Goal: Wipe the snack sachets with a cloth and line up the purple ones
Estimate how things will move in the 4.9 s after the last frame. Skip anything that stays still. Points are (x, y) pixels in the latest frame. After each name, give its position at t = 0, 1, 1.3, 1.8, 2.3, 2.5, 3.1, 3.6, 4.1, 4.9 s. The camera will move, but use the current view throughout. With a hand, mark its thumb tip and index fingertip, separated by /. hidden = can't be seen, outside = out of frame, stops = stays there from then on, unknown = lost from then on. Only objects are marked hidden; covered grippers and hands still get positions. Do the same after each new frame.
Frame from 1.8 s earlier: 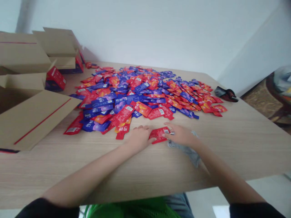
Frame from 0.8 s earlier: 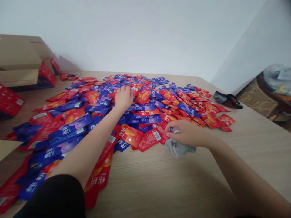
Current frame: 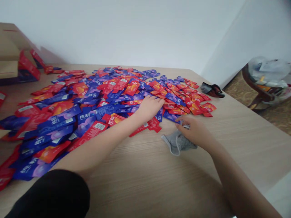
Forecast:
grey cloth: (178, 141) (196, 203) (127, 183) (162, 159) (151, 156) (151, 161) (147, 164) (157, 166) (166, 185) (138, 154)
red sachet with orange fruit print: hidden (136, 175) (136, 177) (135, 180) (133, 182) (134, 182) (132, 183) (134, 180) (142, 170) (131, 175)
left hand: (158, 106)/(160, 106) (126, 203)/(128, 179) (125, 206)/(127, 187) outside/(126, 184) outside/(123, 189) outside/(122, 190) outside/(123, 190) outside/(124, 190) (129, 182)/(131, 170) (117, 203)/(125, 181)
right hand: (177, 125)/(175, 122) (222, 168)/(217, 165) (117, 189)/(118, 171) (161, 161)/(157, 148) (153, 165)/(147, 159) (148, 169)/(142, 160) (146, 175)/(142, 172) (160, 173)/(155, 172) (167, 173)/(164, 173) (135, 165)/(129, 159)

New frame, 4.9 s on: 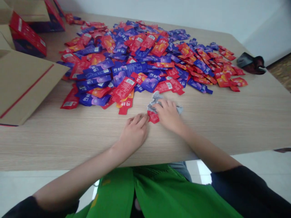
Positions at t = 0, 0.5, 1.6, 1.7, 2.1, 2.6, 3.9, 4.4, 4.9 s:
grey cloth: (161, 104) (161, 111) (193, 106) (197, 107) (189, 105) (189, 105) (189, 105) (189, 105) (190, 108)
red sachet with orange fruit print: (156, 116) (161, 114) (162, 111) (162, 110) (161, 84) (150, 32) hidden hidden hidden
left hand: (146, 128)/(150, 120) (146, 128)/(149, 121) (159, 118)/(156, 104) (158, 117)/(160, 103) (156, 83)/(159, 82) (147, 34)/(143, 27) (150, 101)/(156, 102) (148, 130)/(155, 121) (150, 137)/(151, 123)
right hand: (158, 112)/(153, 108) (161, 117)/(154, 115) (194, 109)/(188, 104) (195, 104)/(190, 96) (168, 77)/(163, 80) (156, 34)/(157, 28) (144, 130)/(145, 121) (173, 120)/(168, 111) (191, 104)/(190, 97)

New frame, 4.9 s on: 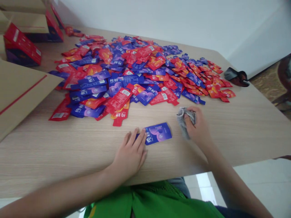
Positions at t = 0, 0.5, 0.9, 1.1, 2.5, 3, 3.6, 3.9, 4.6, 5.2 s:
grey cloth: (186, 120) (172, 122) (158, 130) (176, 127) (179, 127) (193, 128) (190, 130) (196, 132) (170, 132) (168, 131)
purple snack sachet: (156, 134) (155, 134) (148, 140) (155, 134) (158, 130) (164, 136) (165, 143) (171, 132) (159, 138) (165, 131)
left hand: (146, 150)/(147, 135) (145, 150)/(147, 137) (145, 150)/(146, 138) (145, 150)/(148, 136) (149, 129)/(146, 131) (156, 132)/(157, 131) (164, 149)/(161, 136) (158, 132)/(162, 132) (152, 149)/(153, 138) (153, 149)/(153, 136)
right hand: (186, 116)/(185, 109) (172, 126)/(167, 121) (149, 134)/(145, 129) (171, 128)/(166, 122) (180, 129)/(174, 122) (193, 130)/(191, 124) (190, 131)/(188, 125) (194, 132)/(194, 126) (159, 136)/(153, 127) (158, 133)/(152, 126)

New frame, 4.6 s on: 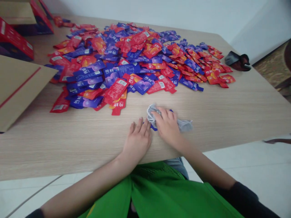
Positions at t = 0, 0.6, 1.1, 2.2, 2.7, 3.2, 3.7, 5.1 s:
grey cloth: (166, 118) (165, 117) (189, 113) (190, 114) (190, 114) (190, 114) (182, 109) (175, 117)
purple snack sachet: (157, 125) (162, 118) (162, 120) hidden hidden hidden hidden hidden
purple snack sachet: (145, 84) (145, 84) (145, 84) (145, 84) (139, 87) (154, 101) (160, 117) (157, 115)
left hand: (149, 134)/(150, 125) (150, 134)/(150, 123) (157, 124)/(153, 116) (133, 39)/(135, 39) (140, 77)/(138, 79) (140, 102)/(146, 103) (143, 128)/(153, 120) (150, 133)/(152, 120)
right hand: (156, 122)/(150, 114) (155, 120)/(149, 113) (177, 113)/(174, 104) unknown

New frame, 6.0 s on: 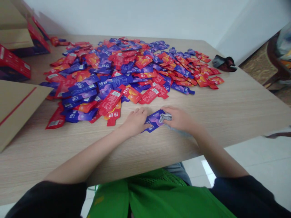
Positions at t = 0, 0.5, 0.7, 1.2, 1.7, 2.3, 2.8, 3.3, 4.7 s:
grey cloth: (170, 122) (173, 113) (154, 108) (173, 105) (181, 110) (177, 110) stops
purple snack sachet: (154, 121) (154, 114) (149, 116) (156, 114) (155, 115) (154, 111) (148, 82) hidden hidden
pile of red and purple sachets: (130, 73) (130, 73) (130, 73) (130, 73) (130, 73) (130, 73) (130, 73) (133, 71) (122, 71)
left hand: (150, 124)/(147, 117) (144, 129)/(148, 121) (144, 130)/(147, 121) (147, 132)/(147, 120) (146, 132)/(147, 120) (149, 113)/(148, 109) (139, 81)/(146, 77) (139, 58)/(133, 49) (127, 119)/(135, 112)
right hand: (165, 119)/(161, 111) (166, 113)/(165, 106) (149, 110)/(146, 104) (170, 105)/(165, 101) (174, 109)/(167, 107) (173, 113)/(168, 103) (157, 80)/(148, 72) unknown

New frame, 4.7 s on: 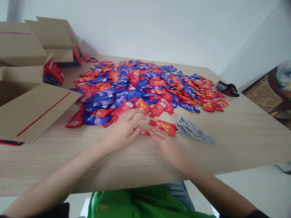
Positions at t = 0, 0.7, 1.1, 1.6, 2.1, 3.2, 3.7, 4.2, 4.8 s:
grey cloth: (193, 130) (193, 130) (193, 130) (193, 130) (193, 130) (193, 130) (193, 130) (173, 123) (165, 133)
red sachet with orange fruit print: (148, 133) (152, 144) (151, 148) (150, 149) (145, 145) (145, 145) (145, 145) (149, 142) (159, 136)
red sachet with orange fruit print: (164, 127) (153, 113) stops
pile of red and purple sachets: (141, 88) (141, 88) (139, 87) (136, 87) (139, 84) (138, 82) (137, 86) stops
left hand: (141, 126)/(148, 122) (145, 148)/(152, 140) (142, 149)/(152, 139) (140, 145)/(148, 132) (142, 100)/(138, 87) (129, 91)/(129, 88) (135, 129)/(145, 121) (140, 145)/(141, 135) (143, 155)/(151, 144)
right hand: (156, 140)/(147, 129) (157, 119)/(153, 112) (145, 107)/(151, 95) (141, 96)/(147, 87) (155, 103)/(165, 89) (165, 89)/(174, 86) (172, 109)/(171, 102) (171, 124)/(165, 118) (162, 131)/(157, 126)

